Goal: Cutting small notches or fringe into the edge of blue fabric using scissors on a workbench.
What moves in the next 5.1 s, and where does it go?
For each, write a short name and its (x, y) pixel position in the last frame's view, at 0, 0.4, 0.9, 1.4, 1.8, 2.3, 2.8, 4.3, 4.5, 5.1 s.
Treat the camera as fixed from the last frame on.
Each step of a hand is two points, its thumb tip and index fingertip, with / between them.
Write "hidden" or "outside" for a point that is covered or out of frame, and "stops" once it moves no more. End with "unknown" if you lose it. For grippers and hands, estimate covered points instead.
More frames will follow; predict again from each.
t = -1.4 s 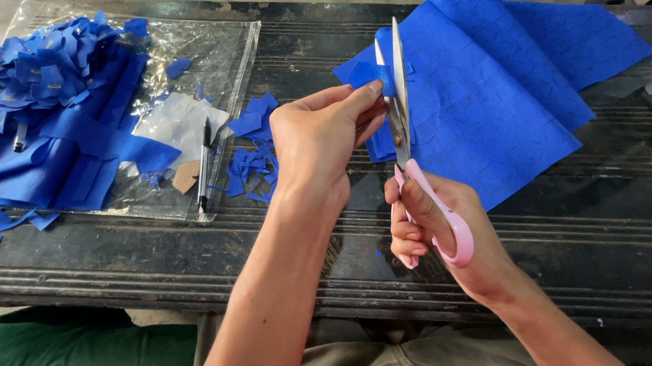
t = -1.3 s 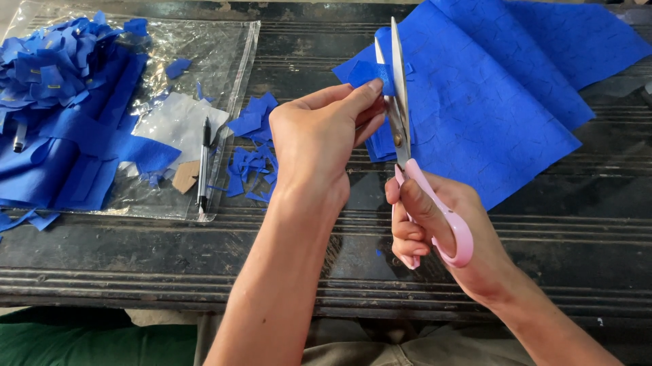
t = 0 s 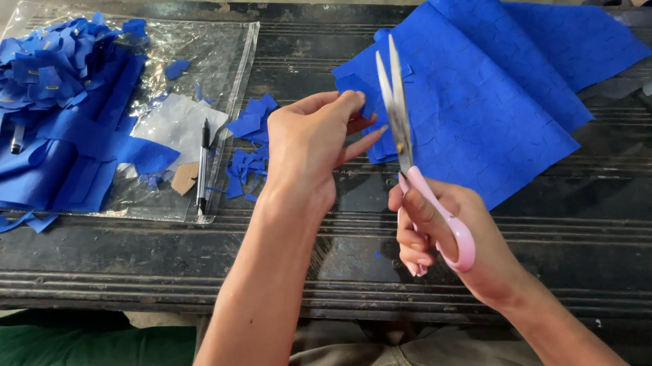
pink-handled scissors: (405, 161) (400, 167) (403, 166) (406, 163) (459, 120) (462, 126) (469, 124) (448, 98) (452, 85) (452, 86)
small blue fabric piece: (354, 90) (366, 89) (372, 95) (358, 88) (327, 103) (252, 135) hidden hidden hidden hidden
small blue fabric piece: hidden hidden hidden hidden (389, 137) (389, 137) (389, 137) (399, 112) (398, 110) (403, 118)
left hand: (361, 96)/(356, 98) (372, 96)/(370, 100) (380, 99)/(368, 96) (346, 87)/(358, 101) (312, 103)/(321, 102) (230, 138)/(243, 127) (335, 125)/(344, 122) (399, 115)/(393, 111) (402, 117)/(392, 108) (407, 142)/(392, 91)
right hand: (402, 191)/(392, 213) (396, 198)/(388, 218) (412, 200)/(392, 218) (405, 195)/(393, 214) (422, 176)/(450, 156) (440, 178)/(468, 156) (444, 176)/(477, 170) (424, 140)/(433, 139) (418, 131)/(431, 121) (413, 132)/(425, 119)

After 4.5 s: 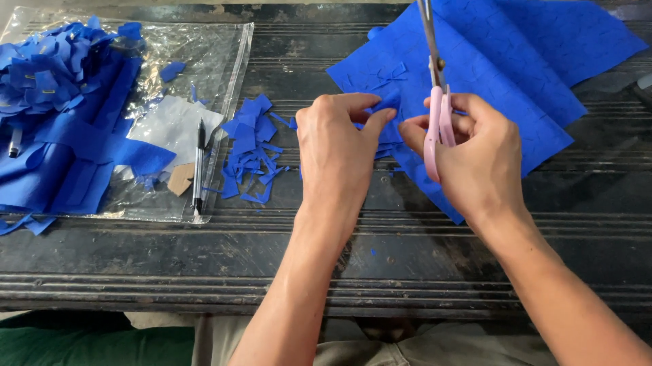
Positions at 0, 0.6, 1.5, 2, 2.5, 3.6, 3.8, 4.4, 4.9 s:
pink-handled scissors: (437, 79) (438, 80) (443, 84) (445, 82) (439, 84) (409, 147) (407, 146) (411, 146) (414, 149)
small blue fabric piece: (386, 106) (391, 114) (392, 118) (392, 117) (382, 124) (380, 67) (376, 61) (384, 69) (385, 70)
left hand: (390, 112)/(381, 104) (395, 137)/(380, 88) (388, 129)/(380, 116) (389, 130)/(381, 126) (382, 119)/(375, 104) (387, 77)/(372, 80) (382, 68)/(369, 74) (392, 76)/(378, 80) (392, 77)/(380, 83)
right hand: (405, 126)/(419, 115) (401, 127)/(413, 114) (414, 136)/(421, 115) (403, 132)/(420, 115) (398, 136)/(413, 114) (397, 185)/(382, 191) (393, 185)/(383, 190) (400, 179)/(387, 194) (400, 181)/(398, 205)

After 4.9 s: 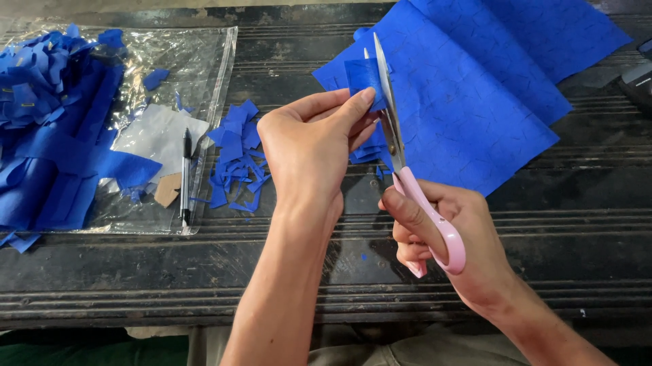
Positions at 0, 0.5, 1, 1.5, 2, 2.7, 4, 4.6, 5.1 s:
pink-handled scissors: (397, 160) (398, 162) (396, 168) (399, 167) (390, 172) (388, 168) (394, 175) (395, 175) (394, 159)
small blue fabric piece: (364, 82) (365, 84) (362, 89) (355, 95) (350, 96) (354, 102) (358, 107) (349, 114) (337, 105)
left hand: (372, 89)/(361, 94) (374, 92)/(361, 94) (369, 97)/(358, 101) (362, 104)/(349, 104) (353, 101)/(346, 102) (357, 105)/(362, 120) (365, 103)/(360, 132) (355, 111)/(356, 120) (350, 112)/(340, 111)
right hand: (384, 194)/(384, 216) (383, 200)/(392, 222) (379, 205)/(405, 230) (381, 203)/(405, 231) (379, 211)/(373, 223) (377, 206)/(370, 219) (383, 212)/(394, 233) (381, 213)/(393, 232) (382, 192)/(382, 212)

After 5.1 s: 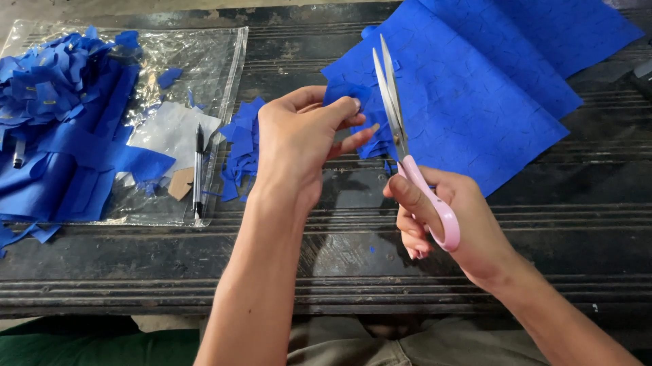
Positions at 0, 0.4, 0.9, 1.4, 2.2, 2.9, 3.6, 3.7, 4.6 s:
small blue fabric piece: (346, 96) (354, 76) (358, 73) (364, 72) (366, 72) (361, 86) (370, 89) (370, 89) (371, 94)
left hand: (359, 103)/(349, 102) (357, 86)/(354, 85) (363, 81)/(357, 88) (370, 80)/(359, 85) (372, 81)/(364, 86) (358, 92)/(363, 109) (370, 85)/(376, 100) (371, 86)/(375, 99) (372, 94)/(375, 102)
right hand: (390, 179)/(390, 201) (388, 182)/(379, 199) (391, 192)/(378, 206) (394, 184)/(386, 207) (391, 189)/(398, 215) (394, 191)/(392, 213) (397, 190)/(393, 211) (396, 190)/(394, 211) (399, 189)/(400, 215)

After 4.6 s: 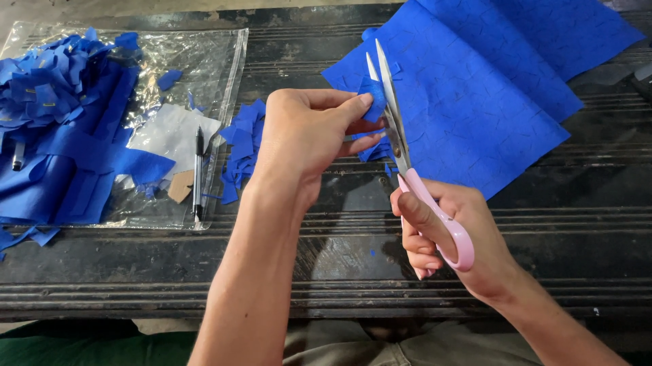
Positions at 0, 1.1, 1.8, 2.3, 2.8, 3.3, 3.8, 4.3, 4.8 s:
small blue fabric piece: (372, 99) (354, 93) (366, 94) (370, 97) (367, 99) (365, 107) stops
left hand: (373, 98)/(376, 107) (352, 105)/(348, 84) (368, 100)/(360, 98) (372, 103)/(365, 100) (369, 103)/(362, 101) (369, 112)/(361, 110) (371, 110)/(360, 110) (367, 114)/(359, 115) (365, 111)/(358, 111)

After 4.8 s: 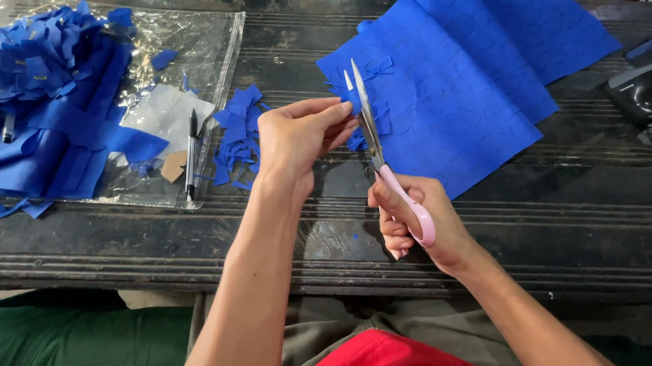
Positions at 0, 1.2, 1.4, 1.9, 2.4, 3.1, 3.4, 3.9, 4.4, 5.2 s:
pink-handled scissors: (378, 160) (374, 158) (375, 158) (376, 158) (377, 159) (376, 161) (375, 161) (373, 162) (401, 118) (399, 85)
small blue fabric piece: (350, 101) (346, 95) (347, 96) (349, 97) (349, 97) (348, 100) (347, 99) (345, 100) (339, 71) (338, 101)
left hand: (352, 104)/(346, 103) (340, 99)/(335, 93) (341, 99)/(336, 95) (345, 101)/(340, 96) (344, 100)/(340, 97) (343, 104)/(337, 98) (344, 103)/(337, 97) (340, 104)/(334, 98) (327, 78)/(328, 76) (346, 99)/(345, 110)
right hand: (369, 182)/(376, 212) (371, 183)/(370, 208) (371, 183)/(371, 208) (373, 182)/(372, 209) (373, 182)/(373, 210) (370, 185)/(378, 213) (366, 187)/(384, 217) (363, 191)/(385, 216) (376, 159)/(375, 160) (358, 134)/(371, 114)

